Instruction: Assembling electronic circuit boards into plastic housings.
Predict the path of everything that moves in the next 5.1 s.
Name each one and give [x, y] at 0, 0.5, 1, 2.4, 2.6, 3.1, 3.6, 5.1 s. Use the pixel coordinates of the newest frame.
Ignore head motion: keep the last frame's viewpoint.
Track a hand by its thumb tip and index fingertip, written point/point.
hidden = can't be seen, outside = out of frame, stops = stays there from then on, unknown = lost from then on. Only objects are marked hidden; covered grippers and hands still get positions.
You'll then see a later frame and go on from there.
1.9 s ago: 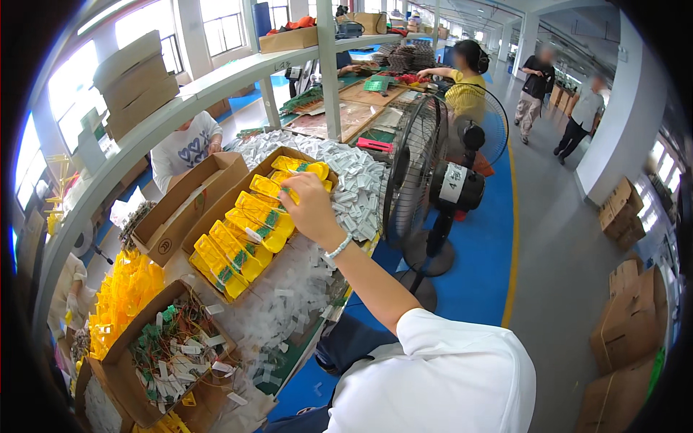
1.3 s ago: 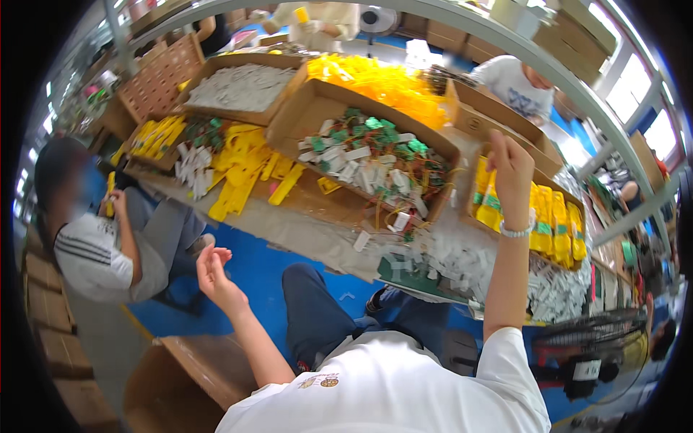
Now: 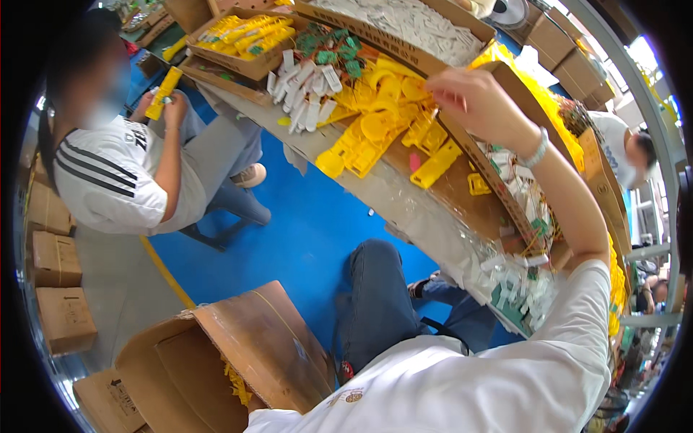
yellow plastic housing: [435, 165] [446, 161] [404, 389] [434, 426] [529, 408] [542, 379] [538, 353] [531, 324]
green circuit board with wires and battery: hidden hidden hidden [573, 271] [566, 316] [548, 340] [547, 315] [501, 342]
left hand: [224, 366]/[223, 363] [221, 362]/[218, 359] outside/[215, 420] [470, 385]/[433, 382] [539, 370]/[544, 367] [544, 358]/[548, 338] [542, 339]/[538, 317] [492, 346]/[497, 313]
right hand: [439, 103]/[428, 88] [434, 189]/[425, 168] [404, 353]/[394, 344] [577, 277]/[584, 270] [575, 311]/[579, 309] [555, 325]/[556, 319] [559, 310]/[557, 305] [521, 333]/[517, 308]

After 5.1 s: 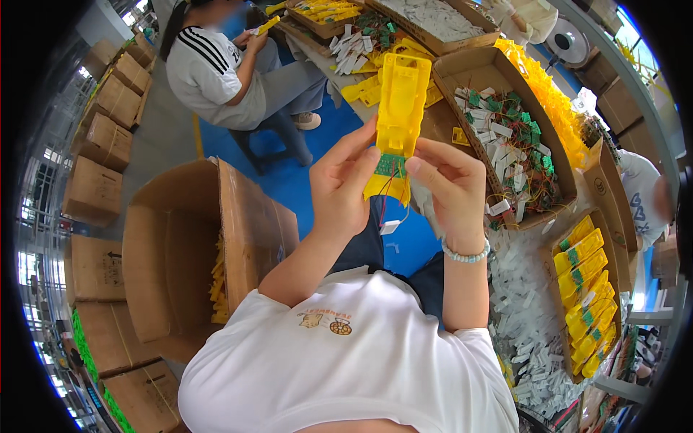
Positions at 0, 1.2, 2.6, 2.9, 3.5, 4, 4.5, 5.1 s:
yellow plastic housing: [397, 124] [343, 127] [376, 152] [371, 147] [290, 170] [278, 174] [276, 105] [391, 120]
green circuit board with wires and battery: [390, 166] [347, 153] [364, 188] [361, 179] [294, 192] [286, 195] [290, 127] [399, 151]
small white oval plastic cover: hidden hidden hidden hidden hidden hidden [384, 1] [421, 152]
left hand: [374, 153]/[375, 118] [339, 139]/[343, 109] [357, 158]/[373, 146] [357, 158]/[358, 148] [285, 178]/[299, 170] [276, 182]/[285, 172] [264, 105]/[290, 98] [377, 97]/[403, 103]
right hand: [410, 165]/[407, 141] [399, 163]/[396, 153] [390, 150]/[378, 131] [376, 135]/[370, 127] [425, 17]/[428, 16] [435, 17]/[437, 15] [390, 5]/outside [438, 154]/[439, 131]

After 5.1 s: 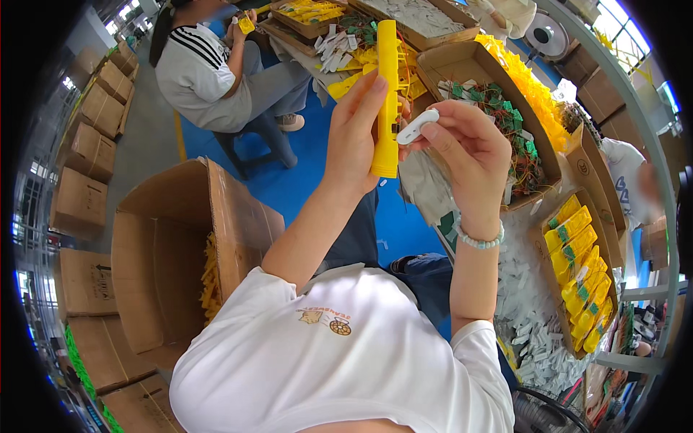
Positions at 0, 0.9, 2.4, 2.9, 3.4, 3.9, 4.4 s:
yellow plastic housing: [387, 100] [416, 105] [410, 99] [467, 138] [609, 324] [600, 324] hidden
green circuit board with wires and battery: [394, 129] hidden [446, 136] [475, 173] [600, 335] hidden hidden
small white oval plastic cover: [417, 127] [423, 130] [426, 142] [459, 171] [602, 326] hidden hidden
left hand: [374, 78]/[397, 85] [416, 99]/[413, 79] [401, 117]/[423, 70] [443, 147]/[458, 112] [378, 162]/[385, 155] [213, 142]/[217, 134] [204, 240]/[199, 238]
right hand: [432, 128]/[432, 107] [432, 128]/[431, 116] [436, 165]/[465, 128] [465, 195]/[494, 173] [595, 328]/[599, 340] [592, 338]/[596, 340] [564, 145]/[567, 140]

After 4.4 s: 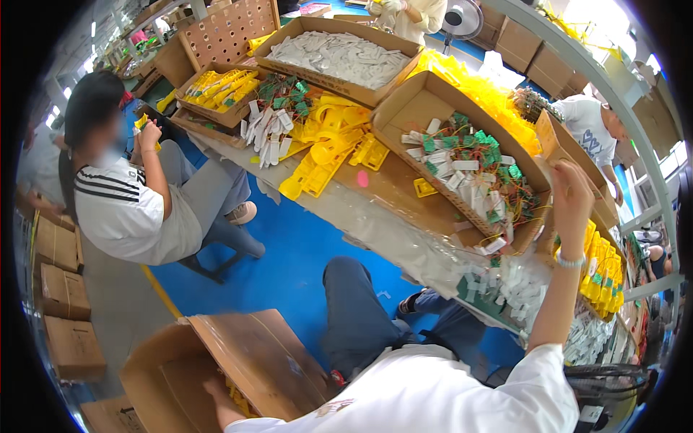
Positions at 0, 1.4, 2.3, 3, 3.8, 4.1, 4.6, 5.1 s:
yellow plastic housing: hidden [365, 117] [315, 328] [392, 261] [491, 252] [483, 237] [462, 215] [473, 221]
green circuit board with wires and battery: hidden hidden hidden [536, 181] [519, 270] [515, 275] [505, 258] [490, 272]
left hand: [216, 369]/[210, 368] [229, 365]/[228, 365] [321, 330]/[312, 304] [432, 285]/[404, 247] [510, 282]/[505, 257] [509, 287]/[503, 251] [499, 262]/[479, 224] [456, 230]/[464, 212]
right hand: [560, 174]/[561, 166] [401, 126]/[399, 110] [452, 261]/[450, 256] [533, 191]/[541, 185] [539, 257]/[548, 233] [521, 273]/[522, 264] [517, 262]/[514, 251] [511, 267]/[503, 260]

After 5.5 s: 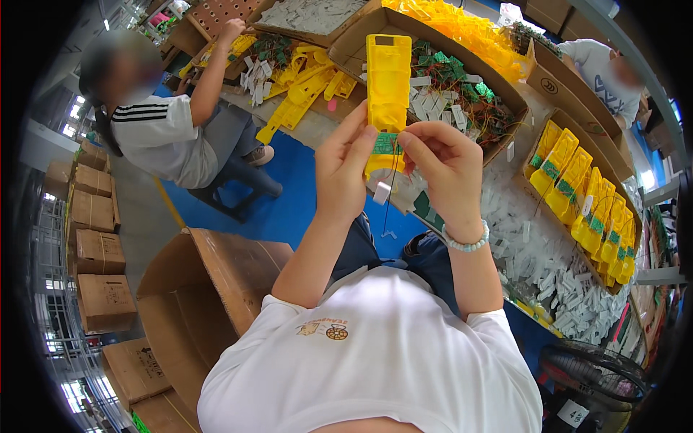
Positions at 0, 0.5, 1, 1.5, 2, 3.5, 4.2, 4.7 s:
yellow plastic housing: [388, 103] [391, 109] [403, 113] [375, 105] [399, 154] [331, 174] [341, 215] [338, 217]
green circuit board with wires and battery: [387, 144] [387, 149] [400, 153] [386, 130] [389, 185] [334, 198] [343, 227] [341, 229]
left hand: [365, 124]/[372, 98] [368, 133]/[373, 102] [379, 134]/[384, 104] [368, 114]/[364, 82] [379, 150]/[403, 137] [322, 185]/[329, 165] [337, 215]/[342, 207] [335, 219]/[342, 213]
right hand: [403, 139]/[402, 136] [407, 141]/[411, 120] [421, 143]/[417, 123] [432, 154]/[434, 142] [436, 119]/[427, 98] [340, 159]/[337, 137] [345, 91]/[338, 83] outside

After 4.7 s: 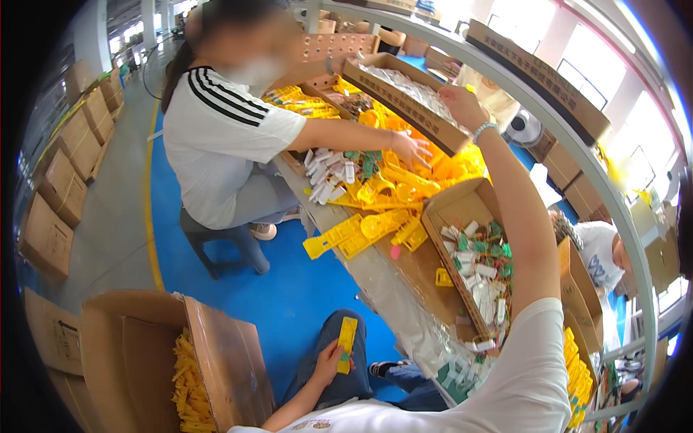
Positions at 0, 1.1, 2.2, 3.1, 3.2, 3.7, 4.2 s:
yellow plastic housing: [345, 344] [375, 308] [491, 352] [487, 340] [485, 348] [504, 352] [593, 349]
green circuit board with wires and battery: [344, 357] [375, 336] hidden [481, 365] [486, 369] [500, 375] [597, 358]
small white oval plastic cover: hidden [517, 209] [483, 376] [468, 362] [471, 369] [492, 374] hidden
left hand: [343, 347]/[350, 342] [356, 314]/[382, 301] [488, 357]/[492, 324] [478, 348]/[500, 320] [472, 357]/[506, 321] [481, 368]/[486, 338] [376, 344]/[380, 339]
right hand: [448, 98]/[443, 92] [526, 213]/[523, 188] [490, 378]/[497, 362] [497, 387]/[516, 369] [486, 396]/[518, 374] [491, 386]/[511, 374] [593, 364]/[601, 363]

